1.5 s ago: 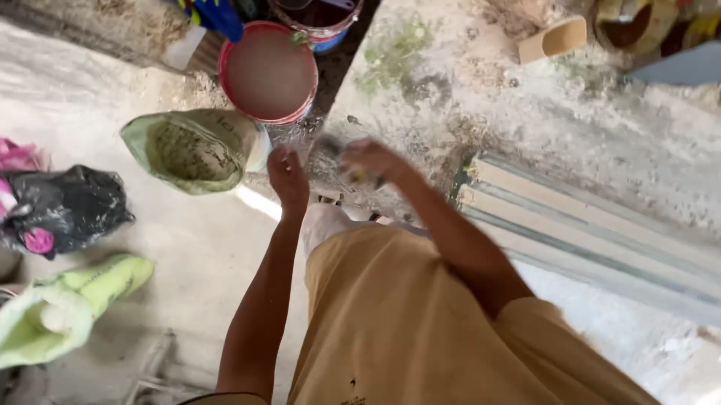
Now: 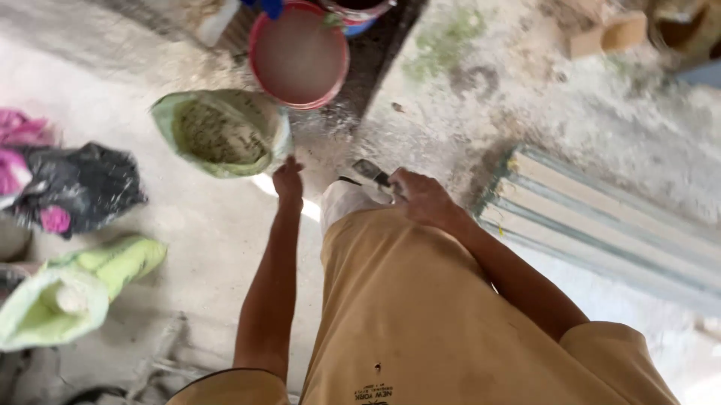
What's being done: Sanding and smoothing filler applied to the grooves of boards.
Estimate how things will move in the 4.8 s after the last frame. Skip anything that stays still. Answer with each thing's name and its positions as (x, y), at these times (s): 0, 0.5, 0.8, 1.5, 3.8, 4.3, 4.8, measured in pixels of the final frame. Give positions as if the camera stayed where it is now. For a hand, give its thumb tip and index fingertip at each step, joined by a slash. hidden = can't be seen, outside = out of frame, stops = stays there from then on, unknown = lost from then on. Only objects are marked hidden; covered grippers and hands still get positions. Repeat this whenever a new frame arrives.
metal putty knife: (381, 179) (504, 254) (500, 310) (578, 340) hidden outside (568, 230)
left hand: (290, 156)/(301, 166) (356, 102)/(350, 110) (524, 162)/(537, 148) (540, 241)/(544, 212) (572, 223)/(550, 177) (585, 229)/(576, 179) (522, 174)/(522, 152)
right hand: (389, 198)/(392, 190) (490, 258)/(492, 252) (489, 306)/(497, 313) (572, 344)/(565, 344) outside outside (568, 224)/(572, 206)

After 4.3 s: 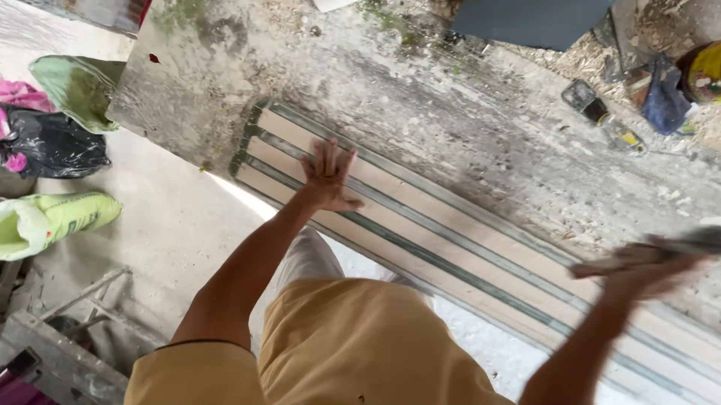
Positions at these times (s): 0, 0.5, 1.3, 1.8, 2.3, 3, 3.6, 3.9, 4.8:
metal putty knife: (653, 252) (301, 196) (247, 144) (246, 145) (268, 171) (243, 168) (246, 164) (244, 182) (224, 165)
left hand: (362, 208)/(352, 149) (257, 129)/(256, 105) (241, 122)/(247, 116) (245, 123)/(252, 117) (245, 122)/(247, 107) (235, 142)/(233, 123) (230, 143)/(231, 125) (230, 145)/(228, 124) (223, 160)/(226, 134)
right hand: (681, 256)/(632, 234) (295, 187)/(313, 171) (235, 143)/(255, 132) (237, 139)/(259, 131) (262, 173)/(279, 160) (229, 172)/(245, 157) (236, 169)/(252, 159) (237, 182)/(249, 173) (216, 160)/(224, 162)

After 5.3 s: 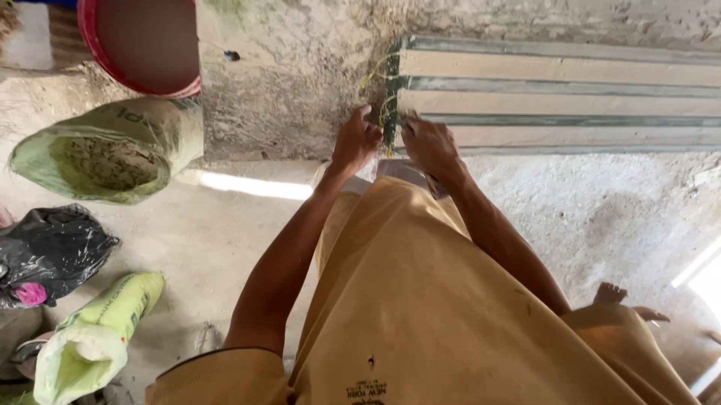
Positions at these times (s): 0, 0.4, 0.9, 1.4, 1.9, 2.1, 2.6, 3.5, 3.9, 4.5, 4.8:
metal putty knife: (412, 127) (285, 123) (225, 115) (255, 133) (530, 172) (510, 190) (470, 203) (478, 193) (438, 167) (457, 162) (460, 157)
left hand: (379, 129)/(365, 104) (261, 141)/(242, 129) (238, 190)/(223, 187) (250, 164)/(221, 146) (172, 142)/(172, 142) (236, 122)/(236, 130) (417, 156)/(420, 140) (453, 115)/(444, 83) (474, 105)/(441, 61) (476, 104)/(446, 62) (478, 104)/(448, 60)
right hand: (408, 125)/(405, 121) (293, 134)/(284, 119) (250, 129)/(243, 122) (283, 151)/(261, 130) (511, 180)/(524, 168) (502, 192)/(514, 174) (470, 199)/(463, 190) (475, 203)/(478, 185) (443, 179)/(444, 162) (460, 177)/(468, 161) (455, 174)/(457, 159)

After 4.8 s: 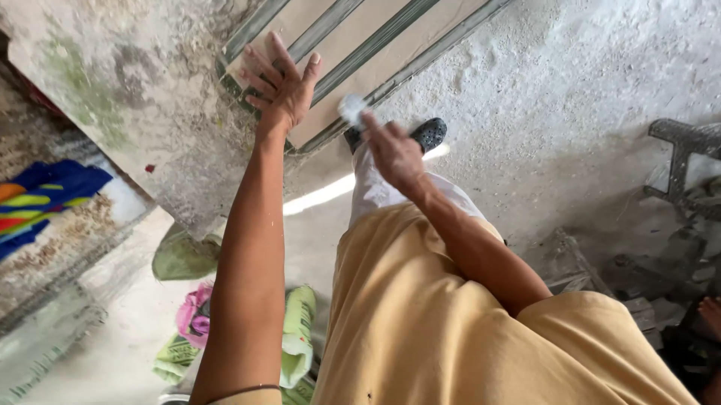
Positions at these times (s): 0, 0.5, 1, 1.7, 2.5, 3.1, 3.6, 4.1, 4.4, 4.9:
metal putty knife: (360, 117) (346, 129) (360, 117) (458, 45) (387, 98) (502, 5) outside (483, 22) (489, 6) outside
right hand: (366, 138)/(359, 120) (353, 149)/(343, 127) (370, 140)/(358, 121) (447, 74)/(439, 57) (412, 109)/(396, 93) (504, 36)/(495, 18) (515, 25)/(510, 4) (500, 42)/(493, 18) (515, 35)/(497, 12) outside

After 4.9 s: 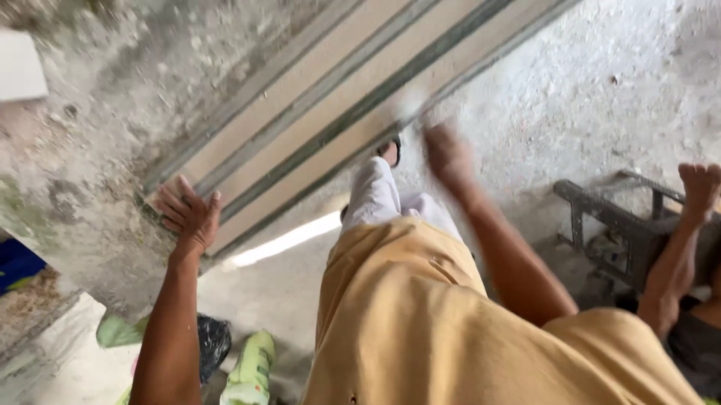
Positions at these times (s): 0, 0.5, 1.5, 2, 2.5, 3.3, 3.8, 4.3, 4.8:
metal putty knife: (419, 115) (529, 38) (516, 62) (560, 20) (486, 80) outside outside outside (519, 52)
left hand: (219, 196)/(177, 181) (262, 122)/(218, 108) (331, 74)/(289, 52) (333, 74)/(293, 51) (332, 75)/(292, 53) (332, 66)/(291, 44) (332, 69)/(289, 48) stops
right hand: (423, 146)/(416, 131) (508, 90)/(501, 80) (524, 81)/(515, 60) (570, 39)/(557, 23) (505, 90)/(492, 74) (579, 42)/(572, 31) (604, 22)/(604, 1) (616, 15)/(605, 9) (509, 88)/(500, 66)

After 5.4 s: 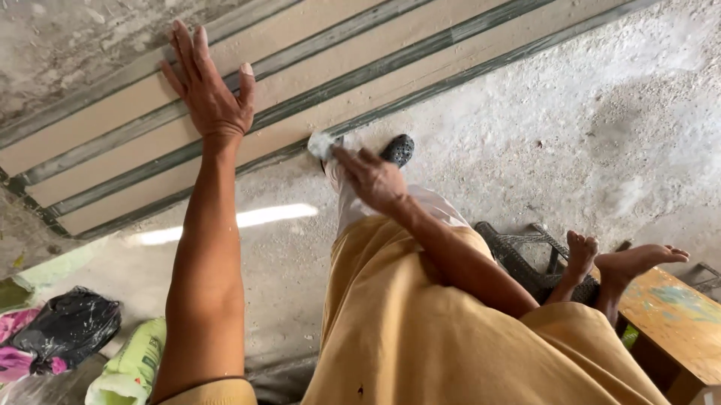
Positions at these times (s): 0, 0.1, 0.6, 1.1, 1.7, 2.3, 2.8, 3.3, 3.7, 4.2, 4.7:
metal putty knife: (332, 151) (350, 138) (277, 175) (380, 126) (337, 143) (251, 181) (239, 200) (309, 163) (616, 50) (618, 18) (543, 44)
left hand: (244, 64)/(197, 28) (243, 62)/(197, 25) (245, 63)/(196, 29) (246, 60)/(199, 22) (236, 79)/(177, 33) (228, 111)/(172, 53) (231, 117)/(181, 58) (261, 84)/(196, 40) outside outside outside
right hand: (364, 157)/(350, 134) (375, 152)/(366, 129) (306, 190)/(285, 169) (380, 140)/(378, 143) (326, 168)/(325, 160) (277, 186)/(280, 184) (266, 201)/(264, 195) (321, 174)/(316, 154) (592, 81)/(596, 72) (606, 45)/(613, 25) (565, 63)/(567, 39)

